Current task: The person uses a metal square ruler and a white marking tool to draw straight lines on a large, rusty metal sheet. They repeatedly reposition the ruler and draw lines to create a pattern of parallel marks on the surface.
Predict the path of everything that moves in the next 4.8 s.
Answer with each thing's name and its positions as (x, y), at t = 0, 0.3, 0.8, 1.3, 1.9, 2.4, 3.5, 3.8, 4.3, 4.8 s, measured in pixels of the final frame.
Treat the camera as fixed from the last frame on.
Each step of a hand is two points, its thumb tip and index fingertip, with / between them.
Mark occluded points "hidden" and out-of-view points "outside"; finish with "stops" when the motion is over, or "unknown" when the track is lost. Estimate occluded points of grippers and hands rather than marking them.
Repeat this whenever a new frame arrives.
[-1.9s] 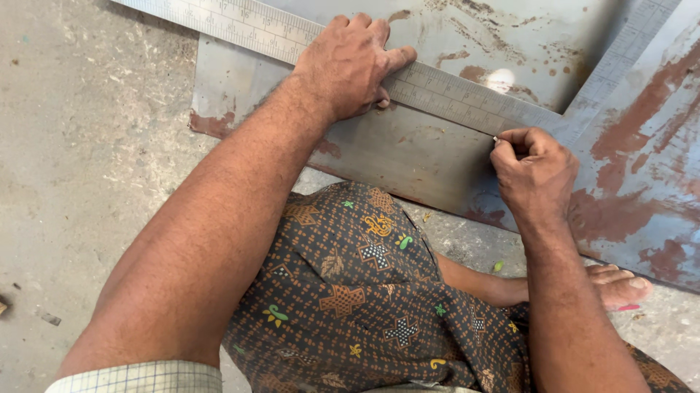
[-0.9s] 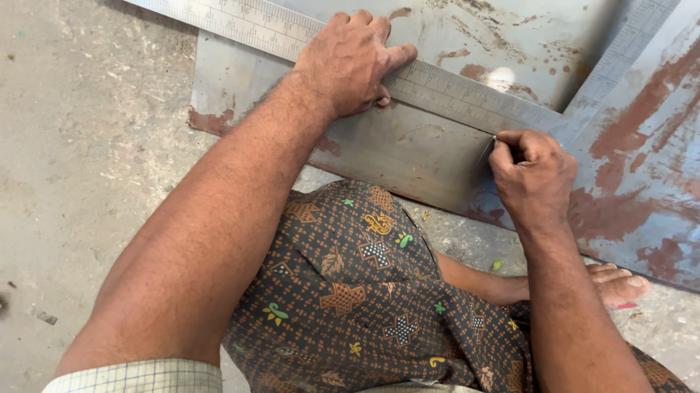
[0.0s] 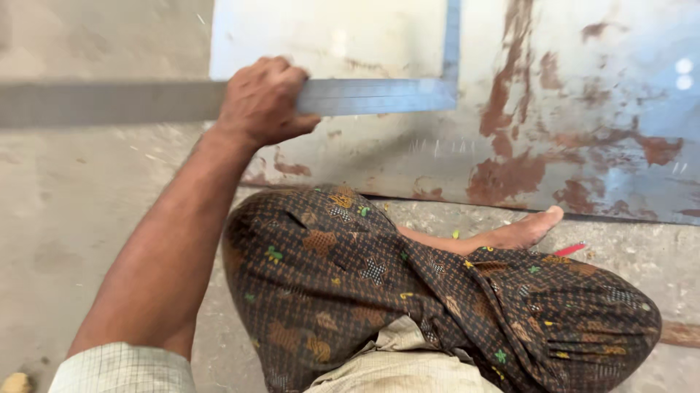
steel L-shaped square ruler: (317, 97) (285, 99) outside outside (471, 132) (440, 162) (405, 130) stops
small white marking chalk: hidden hidden hidden hidden hidden (476, 154) (442, 114) stops
left hand: (315, 121)/(298, 86) (238, 160)/(205, 124) outside (350, 10)/outside (440, 163)/(426, 104) (380, 173)/(372, 136) (269, 124)/(266, 77) stops
right hand: (548, 249)/(550, 235) (553, 244)/(553, 232) (567, 238)/(563, 229) (553, 223)/(545, 220) (568, 186)/(557, 188) (478, 159)/(482, 148) (448, 116)/(451, 104) stops

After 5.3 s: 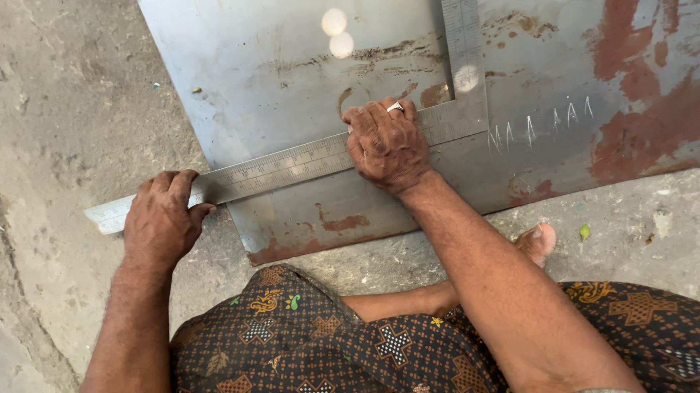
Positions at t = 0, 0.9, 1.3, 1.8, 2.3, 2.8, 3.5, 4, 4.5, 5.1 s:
steel L-shaped square ruler: (336, 154) (324, 159) (328, 162) (300, 170) (316, 164) (339, 148) (343, 147) (341, 148) stops
small white marking chalk: (350, 129) hidden hidden hidden hidden (389, 189) (352, 169) stops
left hand: (212, 209)/(192, 173) (211, 206)/(190, 188) (217, 195)/(201, 176) (213, 172)/(212, 162) (212, 170)/(213, 163) (221, 205)/(192, 174) (222, 204)/(190, 176) (224, 201)/(194, 171) stops
right hand: (354, 128)/(352, 119) (376, 131)/(373, 128) (375, 126)/(373, 124) (335, 179)/(335, 177) (358, 229)/(359, 223) (390, 191)/(397, 180) (354, 172)/(361, 164) (354, 169)/(360, 162) (354, 168)/(360, 162) (351, 173)/(354, 163)

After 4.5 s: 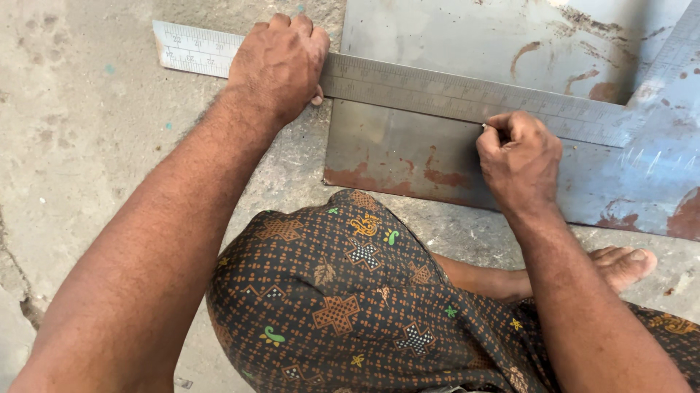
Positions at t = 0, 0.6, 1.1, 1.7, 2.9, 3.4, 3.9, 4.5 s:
steel L-shaped square ruler: (485, 102) (484, 104) (481, 103) (478, 101) (511, 92) (480, 94) (486, 95) (480, 96)
small white marking chalk: (485, 126) (486, 128) (482, 127) (528, 192) outside outside outside outside
left hand: (319, 97)/(308, 45) (316, 96)/(308, 44) (320, 95)/(311, 44) (313, 86)/(301, 49) (361, 91)/(373, 41) (365, 102)/(390, 43) (367, 103)/(389, 44) (357, 100)/(383, 49)
right hand: (491, 129)/(494, 126) (494, 133)/(495, 125) (489, 132)/(491, 129) (544, 191)/(539, 169) outside outside outside outside

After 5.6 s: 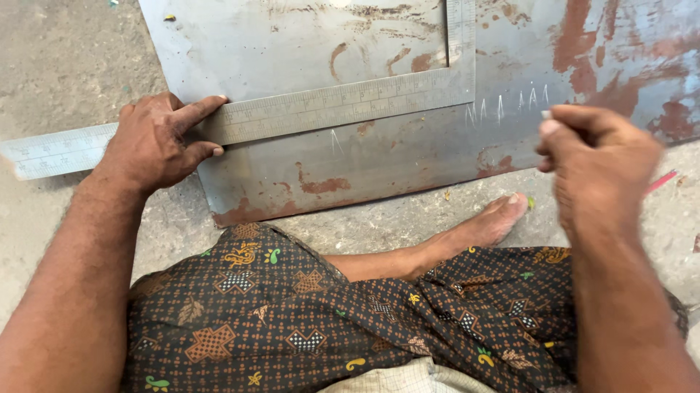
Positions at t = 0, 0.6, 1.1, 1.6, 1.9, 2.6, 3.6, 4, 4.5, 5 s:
small white marking chalk: (546, 115) (545, 105) (479, 111) (464, 107) (464, 107) (462, 106) (461, 108) (480, 70) (482, 55) (507, 47)
right hand: (555, 128)/(559, 113) (543, 112)/(547, 105) (485, 112)/(485, 108) (469, 110)/(471, 108) (469, 109)/(471, 107) (468, 111)/(470, 108) (467, 112)/(470, 114) (488, 73)/(493, 68) (483, 60)/(488, 55) (516, 49)/(519, 46)

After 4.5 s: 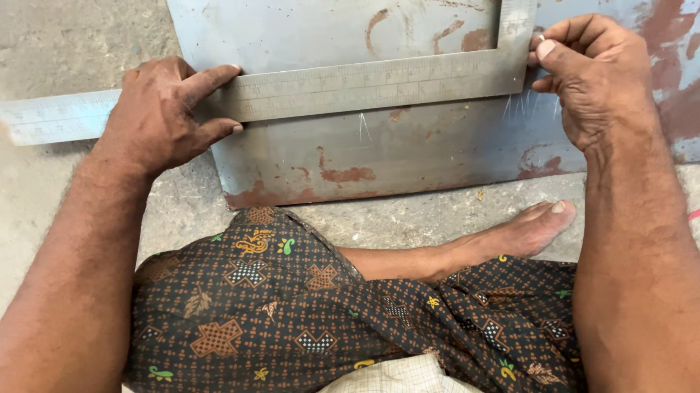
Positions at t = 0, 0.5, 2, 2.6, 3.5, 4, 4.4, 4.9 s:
small white marking chalk: (541, 38) (572, 30) (494, 104) (620, 56) (489, 102) stops
right hand: (541, 45)/(548, 39) (583, 34)/(588, 30) (499, 106)/(502, 105) (616, 64)/(629, 58) (495, 107)/(495, 107) (497, 106)/(496, 106) (491, 132)/(488, 131) (495, 106)/(494, 102)

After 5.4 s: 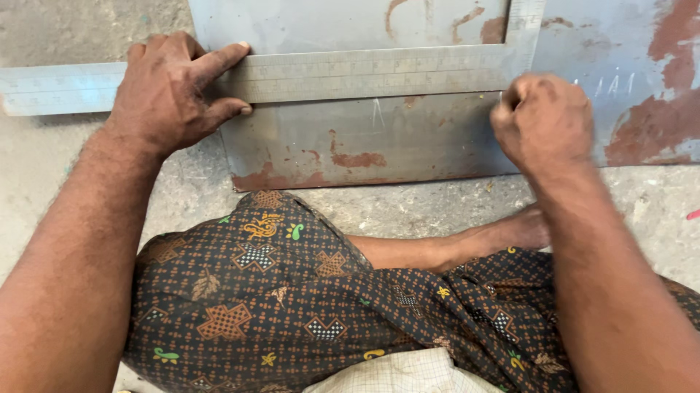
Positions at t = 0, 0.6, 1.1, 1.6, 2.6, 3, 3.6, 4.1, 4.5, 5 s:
steel L-shaped square ruler: (371, 74) (370, 79) (368, 76) (362, 76) (360, 76) (356, 78) stops
small white marking chalk: (501, 96) (443, 133) (434, 124) (392, 102) (385, 100) (391, 121) (384, 101) (395, 102) stops
right hand: (502, 111)/(513, 111) (450, 140)/(452, 128) (443, 131)/(443, 118) (398, 106)/(400, 103) (393, 102)/(396, 100) (395, 125)/(396, 121) (388, 104)/(396, 106) (401, 104)/(405, 99) (408, 104)/(409, 101) (403, 102)/(404, 97)

